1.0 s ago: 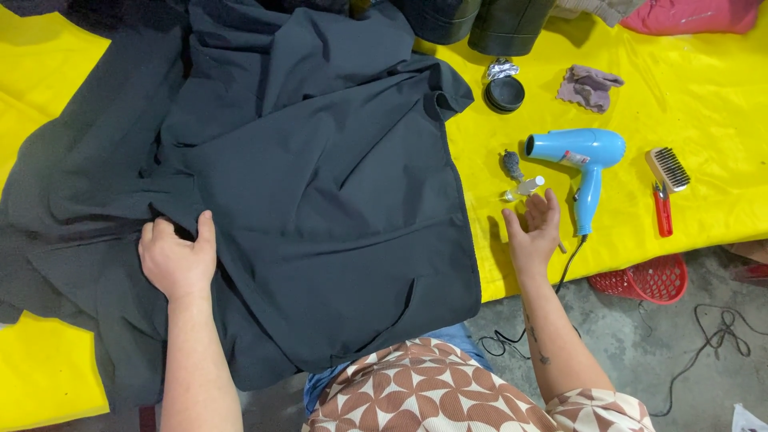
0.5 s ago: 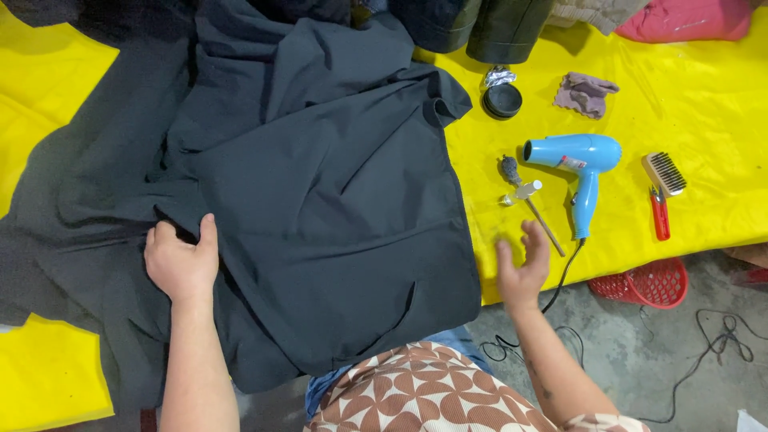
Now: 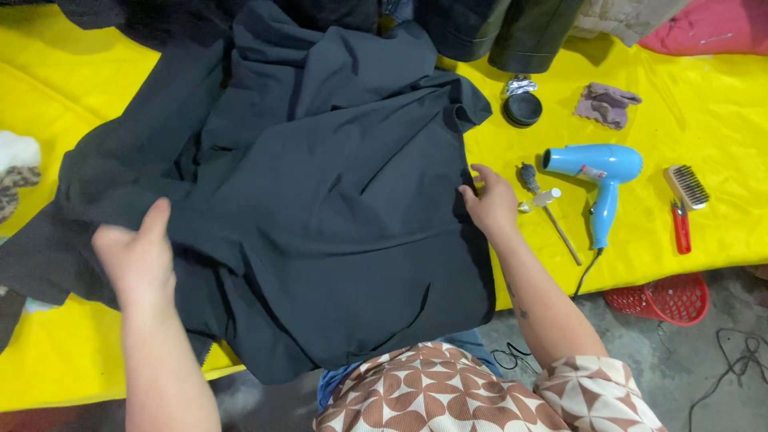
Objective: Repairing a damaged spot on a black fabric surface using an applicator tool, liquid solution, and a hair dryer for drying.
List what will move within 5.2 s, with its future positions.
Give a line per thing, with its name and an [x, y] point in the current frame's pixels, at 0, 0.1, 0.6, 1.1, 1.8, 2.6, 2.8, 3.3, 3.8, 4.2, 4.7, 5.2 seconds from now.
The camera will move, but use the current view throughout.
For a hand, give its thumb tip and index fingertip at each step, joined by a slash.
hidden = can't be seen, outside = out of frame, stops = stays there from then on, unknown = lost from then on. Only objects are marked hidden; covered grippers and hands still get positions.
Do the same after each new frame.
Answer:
black fabric jacket: [288, 198] [289, 204] [272, 214] [287, 203] [286, 211] [274, 219] [278, 216] stops
left hand: [164, 201]/[154, 197] [131, 248]/[106, 235] [29, 336]/[27, 337] [248, 258]/[223, 211] [281, 310]/[264, 281] [252, 308]/[230, 291] [291, 278]/[278, 259] [308, 242]/[300, 236] [309, 243]/[299, 237] [309, 241]/[299, 234] [310, 241]/[300, 235] [258, 195]/[241, 184]
right hand: [459, 186]/[471, 166] [463, 197]/[467, 180] [500, 323]/[479, 297] [481, 246]/[485, 218] [486, 232]/[483, 218] [481, 269]/[473, 251] [456, 271]/[450, 255] stops

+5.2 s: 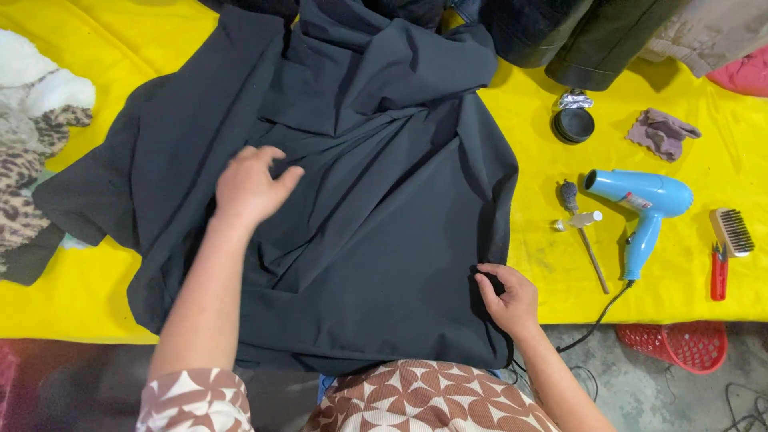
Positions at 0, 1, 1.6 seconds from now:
left hand: [296, 173]/[281, 159] [274, 183]/[248, 159] [274, 184]/[248, 161]

